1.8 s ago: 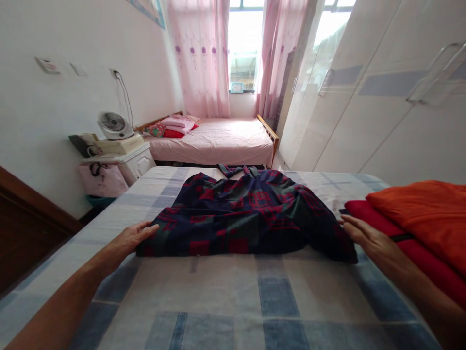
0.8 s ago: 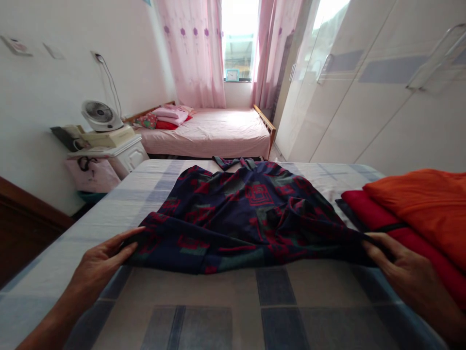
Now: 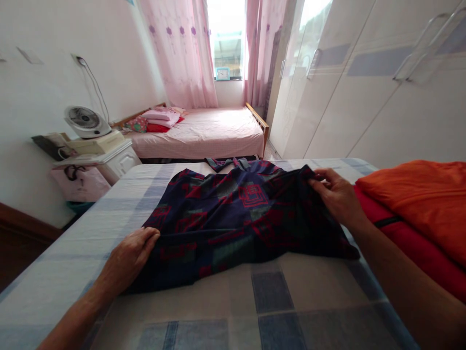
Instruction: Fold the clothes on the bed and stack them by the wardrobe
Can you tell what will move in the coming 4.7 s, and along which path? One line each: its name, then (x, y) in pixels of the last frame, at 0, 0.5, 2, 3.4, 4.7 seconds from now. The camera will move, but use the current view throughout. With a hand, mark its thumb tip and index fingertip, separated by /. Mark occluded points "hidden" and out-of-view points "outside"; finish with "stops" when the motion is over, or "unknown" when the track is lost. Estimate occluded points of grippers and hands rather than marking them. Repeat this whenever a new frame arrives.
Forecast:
navy shirt with red and green pattern: (234, 220) (232, 218) (230, 245) (230, 229) (231, 249)
left hand: (160, 236)/(160, 236) (153, 250)/(156, 243) (140, 287)/(149, 276) (162, 181)/(162, 181) (181, 231)/(183, 216)
right hand: (308, 180)/(304, 175) (308, 221)/(313, 217) unknown

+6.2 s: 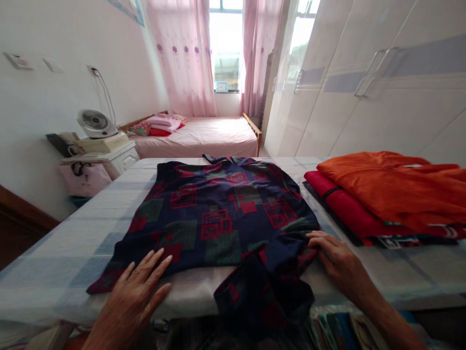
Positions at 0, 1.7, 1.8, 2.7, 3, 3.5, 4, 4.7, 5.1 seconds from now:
navy shirt with red and green pattern: (218, 219) (224, 200) (224, 195) (218, 198) (218, 196) (218, 197) (217, 197) (222, 202) (223, 201)
left hand: (164, 286)/(173, 258) (129, 210)/(129, 205) (140, 196)/(139, 193) unknown
right hand: (319, 249)/(311, 248) (304, 193)/(300, 194) (285, 164)/(283, 162) (295, 207)/(296, 210) (302, 207)/(302, 213) (292, 217)/(281, 210) (261, 174)/(254, 175) (269, 187)/(265, 186) (262, 196)/(261, 193)

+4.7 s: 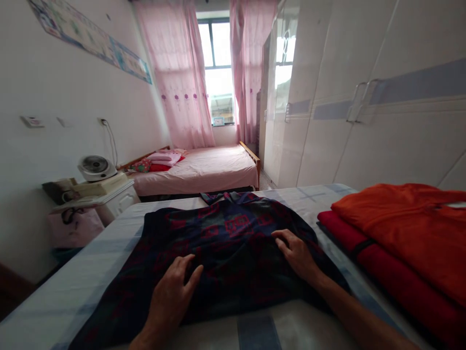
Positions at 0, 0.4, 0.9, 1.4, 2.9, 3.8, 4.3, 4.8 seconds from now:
left hand: (198, 266)/(195, 255) (188, 259)/(184, 247) (187, 258)/(186, 242) unknown
right hand: (278, 239)/(272, 237) (271, 253)/(269, 247) (272, 252)/(267, 241) (277, 261)/(273, 250) (287, 267)/(278, 263) (293, 278)/(290, 269) (296, 277)/(294, 281) (296, 274)/(289, 266)

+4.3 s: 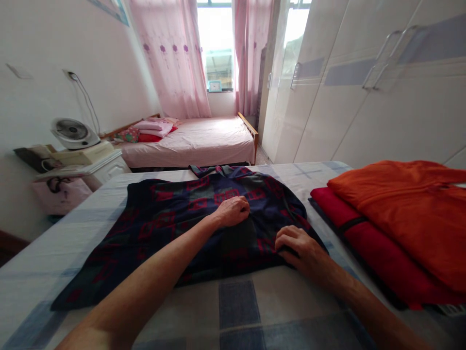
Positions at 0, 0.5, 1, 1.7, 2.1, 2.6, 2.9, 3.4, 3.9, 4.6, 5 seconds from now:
navy shirt with red and green pattern: (208, 228) (203, 227) (203, 227) (203, 227) (203, 227) (203, 227) (203, 227) (203, 227) (190, 224) (187, 222) (198, 223)
left hand: (247, 213)/(249, 217) (232, 230)/(238, 217) (178, 256)/(188, 237) (149, 272)/(153, 251) (135, 266)/(152, 246) (138, 275)/(144, 245) (138, 276)/(155, 267) (151, 209)/(161, 203) (135, 191)/(140, 179) (120, 172)/(122, 178) (138, 187)/(129, 184)
right hand: (281, 248)/(278, 252) (281, 246)/(275, 238) (260, 248)/(253, 238) (254, 247)/(248, 238) (255, 247)/(248, 238) (255, 247)/(249, 237) (256, 246)/(248, 237) (253, 213)/(246, 204) (218, 176)/(214, 172) (219, 178)/(216, 176) (248, 166)/(251, 168)

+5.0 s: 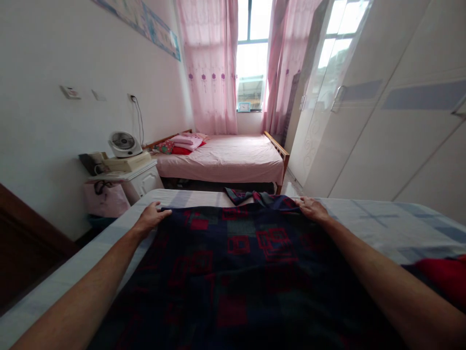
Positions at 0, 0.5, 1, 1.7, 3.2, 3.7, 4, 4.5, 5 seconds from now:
navy shirt with red and green pattern: (237, 270) (236, 269) (239, 300) (241, 310) (242, 294) (240, 296) (242, 294) (244, 297) (240, 303)
left hand: (173, 210)/(164, 204) (175, 208)/(177, 206) (149, 246)/(154, 243) (136, 282)/(157, 266) (160, 217)/(165, 211) (181, 238)/(185, 233) (176, 225)/(176, 226) (168, 233)/(170, 224) (131, 277)/(157, 262)
right hand: (294, 199)/(296, 200) (292, 198)/(291, 200) (324, 220)/(316, 215) (332, 258)/(319, 236) (252, 236)/(250, 235) stops

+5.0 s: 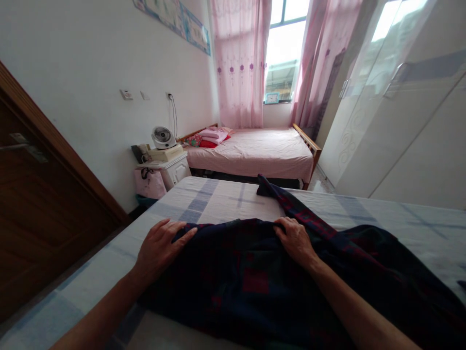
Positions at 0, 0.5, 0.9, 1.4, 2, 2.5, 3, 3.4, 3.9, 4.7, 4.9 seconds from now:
navy shirt with red and green pattern: (262, 279) (262, 278) (265, 275) (264, 278) (277, 294) (272, 285) (272, 283) (278, 288) (276, 292) (270, 284) (274, 285)
left hand: (179, 239)/(196, 232) (185, 224)/(191, 218) (216, 232)/(220, 215) unknown
right hand: (276, 227)/(273, 226) (276, 226)/(273, 226) (275, 226)/(273, 224) (296, 213)/(300, 207) (354, 336)/(322, 319) (356, 241)/(345, 234) (357, 224)/(351, 221) (365, 242)/(354, 238) (347, 231)/(339, 229) (353, 229)/(340, 226) (386, 254)/(357, 243)

